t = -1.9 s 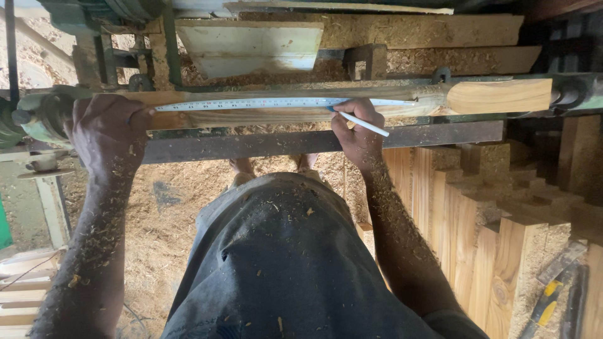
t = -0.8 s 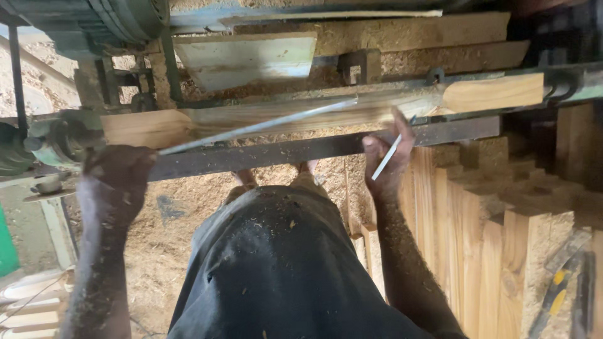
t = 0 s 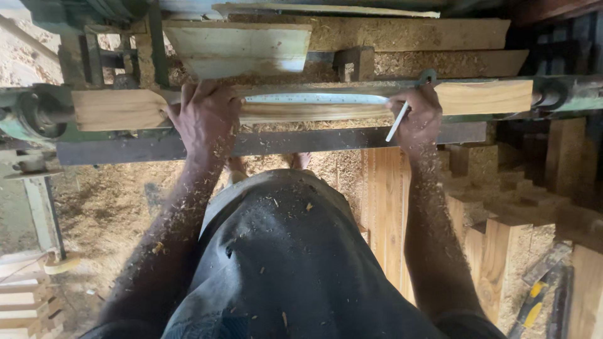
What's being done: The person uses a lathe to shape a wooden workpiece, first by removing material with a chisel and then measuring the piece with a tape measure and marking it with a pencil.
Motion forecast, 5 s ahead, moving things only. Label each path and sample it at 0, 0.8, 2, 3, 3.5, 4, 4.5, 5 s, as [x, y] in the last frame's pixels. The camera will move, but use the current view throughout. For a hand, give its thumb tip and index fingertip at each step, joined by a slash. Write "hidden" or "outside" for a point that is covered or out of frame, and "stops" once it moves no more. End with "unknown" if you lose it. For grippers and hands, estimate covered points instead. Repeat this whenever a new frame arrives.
white pen with blue tip: [398, 121] [399, 119] [406, 113] [330, 126] [327, 127] [329, 125] [346, 136] [352, 123]
right hand: [391, 96]/[391, 99] [395, 97]/[395, 97] [413, 85]/[405, 95] [302, 111]/[309, 106] [300, 111]/[307, 106] [300, 110]/[307, 106] [321, 117]/[326, 116] [324, 109]/[330, 104]

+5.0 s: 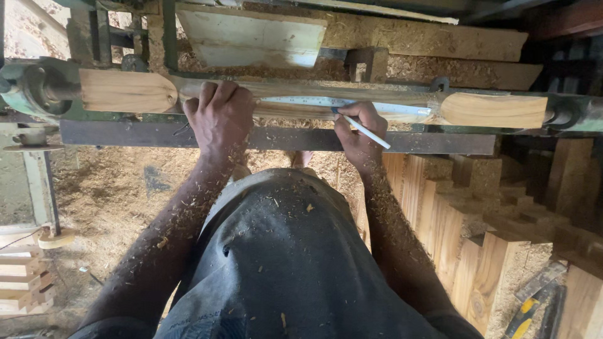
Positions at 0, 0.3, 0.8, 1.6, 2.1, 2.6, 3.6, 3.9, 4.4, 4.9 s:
tape measure with blue case: [317, 101] [316, 100] [317, 99] [107, 198] outside hidden hidden hidden hidden hidden
white pen with blue tip: [364, 130] [361, 130] [362, 130] [252, 182] [238, 194] [265, 168] [302, 115] [300, 110] stops
left hand: [241, 94]/[241, 100] [244, 96]/[241, 100] [245, 96]/[242, 99] [81, 167]/[96, 165] outside outside [169, 55]/[145, 37] [160, 52]/[139, 32] [158, 46]/[145, 43] [161, 41]/[145, 39]
right hand: [337, 113]/[343, 110] [337, 113]/[343, 110] [337, 112]/[343, 109] [255, 160]/[270, 136] [225, 189]/[217, 170] [264, 154]/[274, 137] [301, 128]/[308, 115] [299, 120]/[304, 109] stops

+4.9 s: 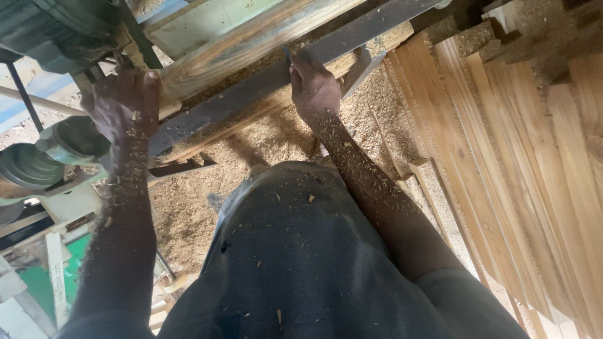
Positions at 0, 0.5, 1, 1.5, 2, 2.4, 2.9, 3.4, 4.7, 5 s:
white pen with blue tip: [288, 57] [291, 55] [294, 54] [294, 56] [299, 54] [303, 60] [303, 59] [304, 55] [310, 48] [309, 48]
partly turned wooden workpiece with square ends: [273, 28] [276, 28] [281, 30] [281, 28] [285, 29] [288, 29] [292, 30] [294, 29] [294, 23] [295, 24]
left hand: [144, 69]/[138, 78] [154, 55]/[131, 58] [151, 62]/[140, 78] [157, 76]/[144, 80] [153, 58]/[136, 72] [151, 64]/[147, 84] [184, 107]/[134, 82] [162, 52]/[162, 56] [153, 79]/[139, 76] [143, 67]/[136, 76]
right hand: [296, 66]/[291, 56] [298, 64]/[295, 52] [302, 63]/[298, 54] [302, 67]/[299, 56] [308, 59]/[302, 55] [308, 61]/[304, 53] [308, 65]/[304, 57] [310, 65]/[308, 54] [317, 55]/[313, 48] [317, 57]/[313, 47]

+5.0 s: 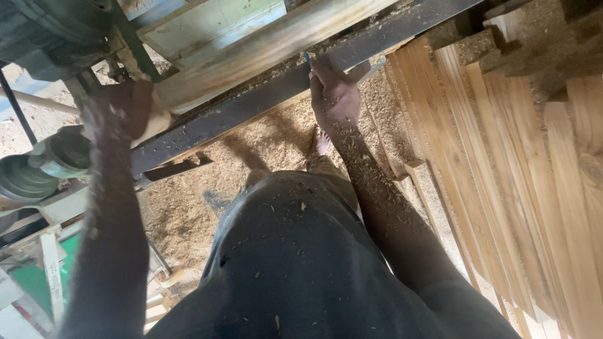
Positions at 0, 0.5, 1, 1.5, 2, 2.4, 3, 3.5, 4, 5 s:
left hand: [142, 78]/[135, 86] [146, 68]/[139, 83] [172, 119]/[136, 96] [149, 63]/[144, 75] [184, 118]/[144, 94] [147, 68]/[143, 83] [162, 95]/[138, 78] [167, 97]/[136, 79] [157, 61]/[147, 62] [158, 59]/[160, 73]

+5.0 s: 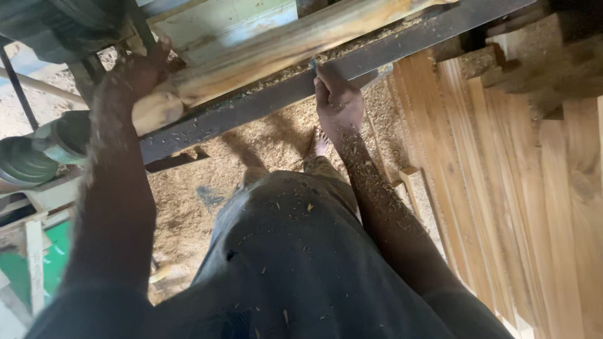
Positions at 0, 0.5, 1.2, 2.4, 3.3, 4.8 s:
white pen with blue tip: [314, 66] [316, 63] [312, 62] [264, 86] [265, 82] [241, 121]
partly turned wooden workpiece with square ends: [303, 38] [307, 36] [304, 31] [277, 51] [284, 51] [348, 17]
left hand: [165, 52]/[166, 67] [187, 113]/[164, 92] [169, 49]/[164, 44] [203, 85]/[166, 52] [186, 60]/[166, 44] [170, 45]/[178, 58]
right hand: [322, 73]/[318, 67] [326, 74]/[323, 69] [323, 65]/[318, 60] [272, 94]/[271, 84] [272, 91]/[270, 80] [260, 122]/[251, 112]

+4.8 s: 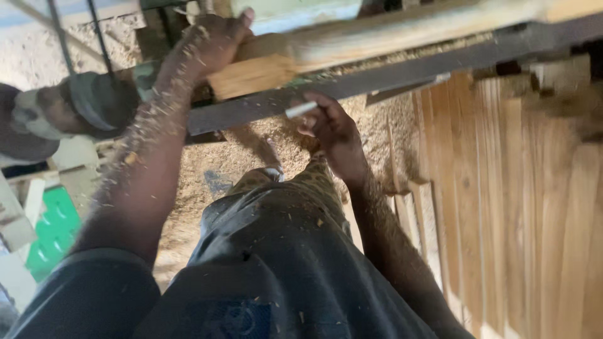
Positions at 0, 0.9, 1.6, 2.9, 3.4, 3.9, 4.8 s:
white pen with blue tip: [301, 109] [301, 103] [491, 199] hidden hidden hidden hidden
partly turned wooden workpiece with square ends: [419, 26] [402, 33] [448, 5] [408, 48] [374, 10] [373, 13] [317, 36]
short brown pencil: hidden hidden outside hidden hidden [302, 65] [300, 60]
left hand: [243, 22]/[239, 37] [230, 33]/[232, 6] outside [213, 11]/[206, 11] [202, 28]/[204, 10] [230, 32]/[221, 27] [229, 53]/[209, 15]
right hand: [322, 114]/[312, 102] [281, 100]/[285, 108] [478, 207]/[482, 203] [488, 142]/[494, 121] [267, 111]/[257, 86] [314, 82]/[311, 68] [309, 69]/[307, 61]

